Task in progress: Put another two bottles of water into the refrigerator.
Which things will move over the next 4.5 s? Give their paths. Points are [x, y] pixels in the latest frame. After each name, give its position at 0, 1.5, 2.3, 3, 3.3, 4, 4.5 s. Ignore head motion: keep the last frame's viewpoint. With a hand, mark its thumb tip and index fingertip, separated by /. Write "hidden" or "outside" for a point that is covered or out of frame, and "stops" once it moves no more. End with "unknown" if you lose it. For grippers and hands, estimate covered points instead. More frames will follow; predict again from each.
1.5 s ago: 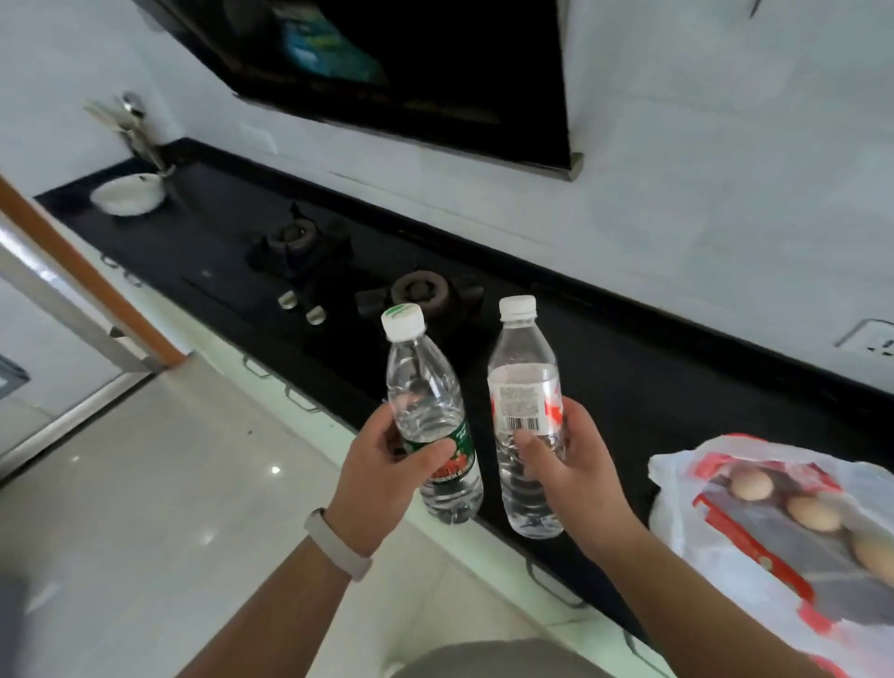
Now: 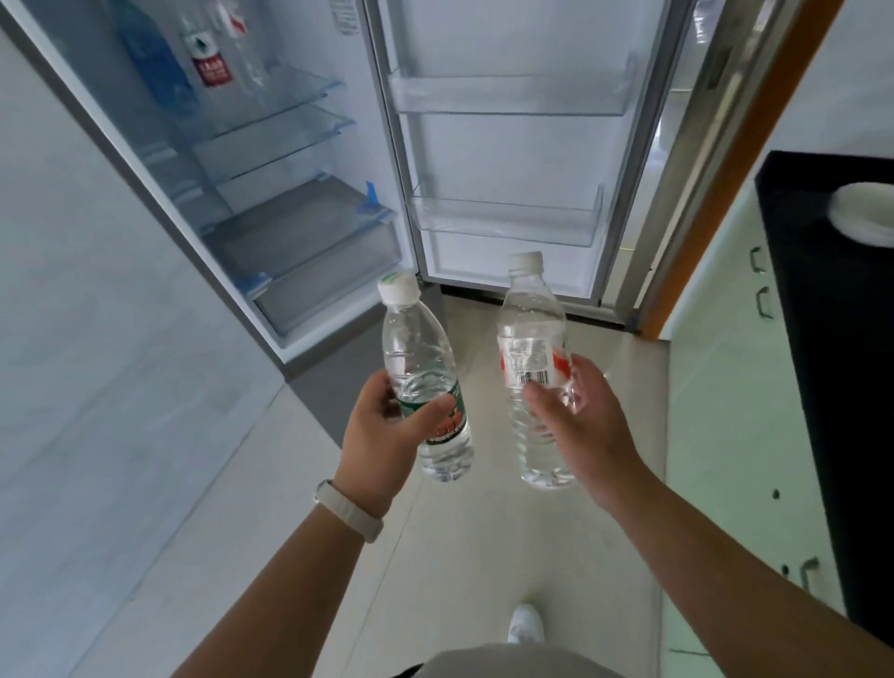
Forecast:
green-label water bottle: [426, 380] [208, 119] [167, 44] [167, 49] [162, 48] stops
water bottle with red and white label: [536, 372] [267, 106] [209, 22] [203, 34] [198, 36] stops
left hand: [451, 404]/[427, 377] [226, 132]/[219, 133] [190, 55]/[171, 49] [208, 94]/[172, 65] [204, 86]/[163, 60] [195, 86]/[143, 74] [201, 130]/[189, 126]
right hand: [525, 384]/[540, 359] [264, 119]/[280, 112] [200, 45]/[218, 24] [215, 78]/[215, 49] [208, 81]/[216, 57] [217, 82]/[218, 60] [219, 111]/[217, 109]

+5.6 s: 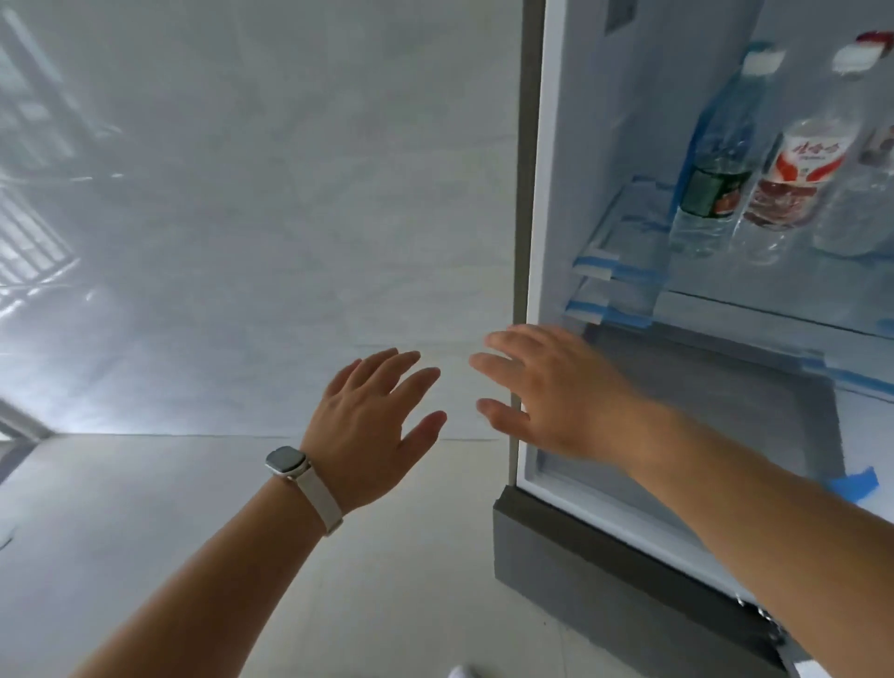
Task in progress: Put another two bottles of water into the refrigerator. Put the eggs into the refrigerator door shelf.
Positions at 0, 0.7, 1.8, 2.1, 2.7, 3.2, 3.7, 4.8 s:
left hand: [437, 412]/[427, 376] outside unknown
right hand: [484, 400]/[485, 367] [36, 668]/[63, 591] unknown

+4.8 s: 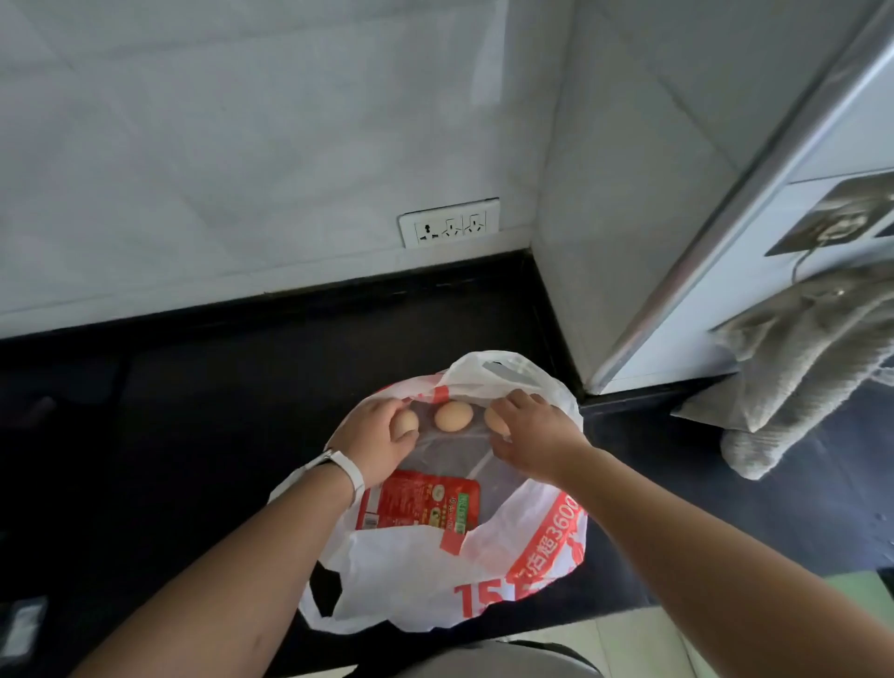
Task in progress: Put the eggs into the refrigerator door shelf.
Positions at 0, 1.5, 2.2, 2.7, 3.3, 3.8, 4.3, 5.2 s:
brown egg: [404, 422] [368, 462] outside outside outside outside hidden hidden
brown egg: [497, 419] [453, 442] [118, 615] outside outside outside hidden hidden
left hand: [415, 427]/[409, 406] [381, 452]/[384, 437] outside outside outside unknown
right hand: [491, 438]/[494, 411] [438, 429]/[437, 424] [64, 638]/[80, 609] outside outside unknown

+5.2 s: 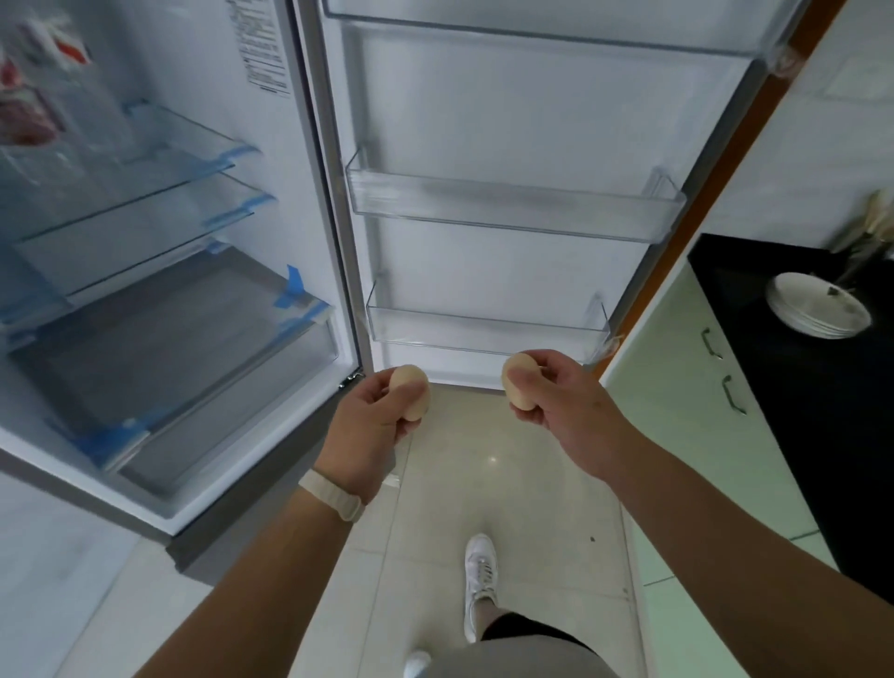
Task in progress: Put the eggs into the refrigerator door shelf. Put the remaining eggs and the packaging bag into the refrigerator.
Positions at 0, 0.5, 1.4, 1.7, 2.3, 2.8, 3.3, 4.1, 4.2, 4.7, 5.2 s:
brown egg: [408, 391] [441, 288] [479, 292] [476, 302] [472, 307] hidden hidden [456, 310] [456, 310] hidden hidden
brown egg: [521, 380] [528, 293] [515, 309] [510, 317] [504, 321] [516, 314] [516, 314] [516, 314] [516, 314] hidden hidden
left hand: [418, 384]/[417, 373] [446, 290]/[442, 281] [478, 314]/[480, 301] [472, 324]/[475, 314] [469, 331]/[473, 320] [490, 310]/[487, 292] [472, 332]/[482, 311] [614, 499]/[652, 475] [663, 570]/[708, 543] outside unknown
right hand: [509, 373]/[506, 365] [518, 287]/[520, 281] [516, 322]/[510, 311] [510, 328]/[506, 321] [506, 334]/[506, 326] [525, 311]/[530, 307] [520, 329]/[536, 323] [668, 557]/[713, 542] [725, 651]/[782, 635] unknown

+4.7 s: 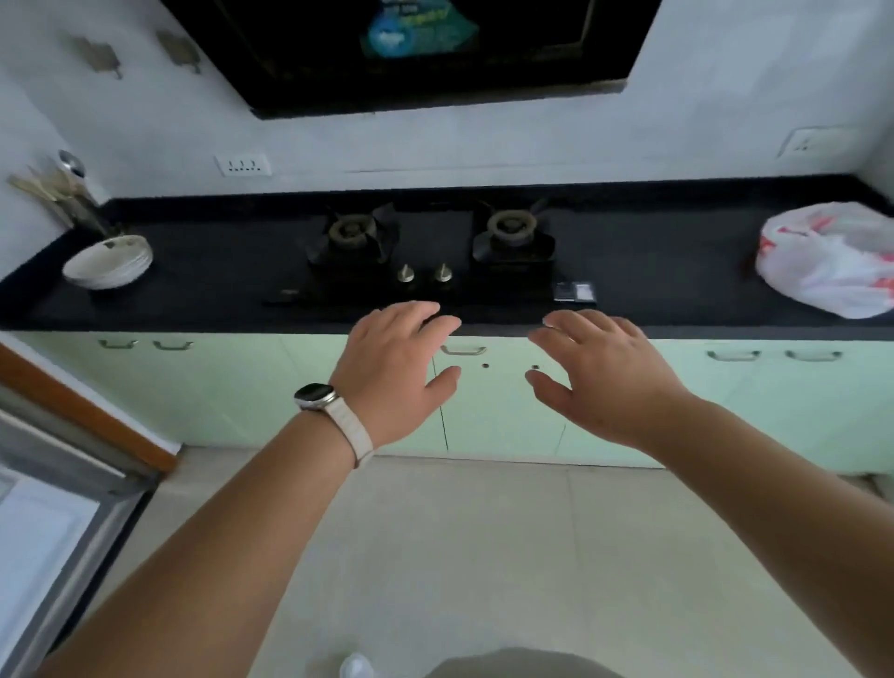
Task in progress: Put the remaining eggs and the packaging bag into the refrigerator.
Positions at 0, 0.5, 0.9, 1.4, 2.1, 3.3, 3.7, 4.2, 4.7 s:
left hand: [453, 367]/[448, 324] [673, 325]/[657, 296] [717, 278]/[711, 265] [767, 233]/[767, 227] outside [868, 234]/[854, 229] [855, 259]/[835, 252] [856, 273]/[833, 257] [857, 278]/[837, 273]
right hand: [533, 378]/[540, 346] [766, 358]/[774, 331] [802, 294]/[815, 282] [835, 239]/[852, 245] outside outside [888, 232]/[872, 225] [853, 239]/[830, 226] [850, 249]/[829, 239]

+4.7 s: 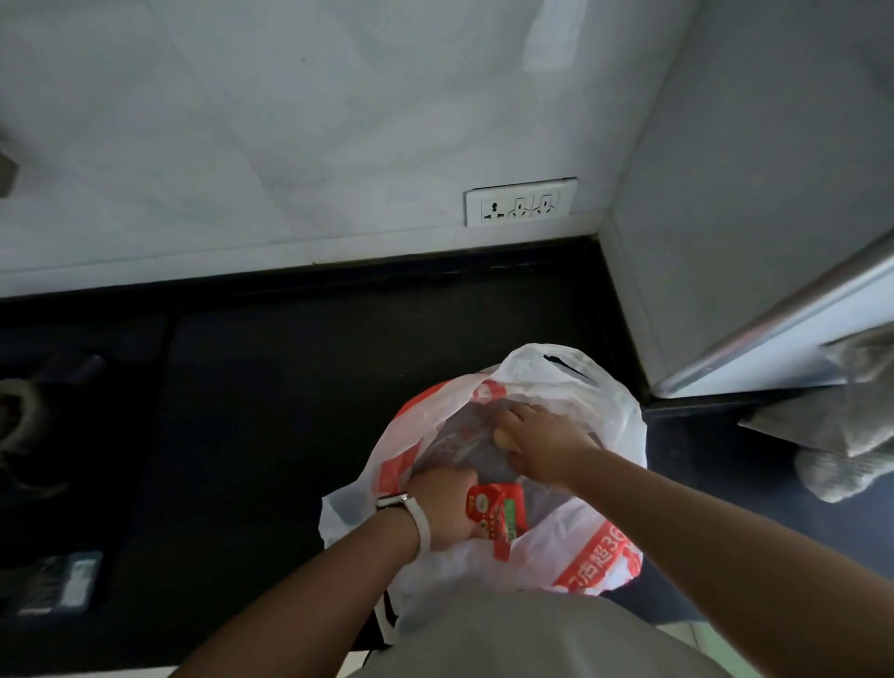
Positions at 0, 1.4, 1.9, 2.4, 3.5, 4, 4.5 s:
brown egg: [506, 431] [591, 437] [527, 473] outside outside hidden hidden
red food packet: [489, 512] [508, 479] [448, 564] outside hidden hidden hidden
left hand: [496, 526]/[476, 508] [494, 456]/[482, 432] [427, 560]/[401, 524] outside unknown
right hand: [507, 452]/[495, 414] [593, 446]/[588, 426] [532, 501]/[523, 462] outside unknown

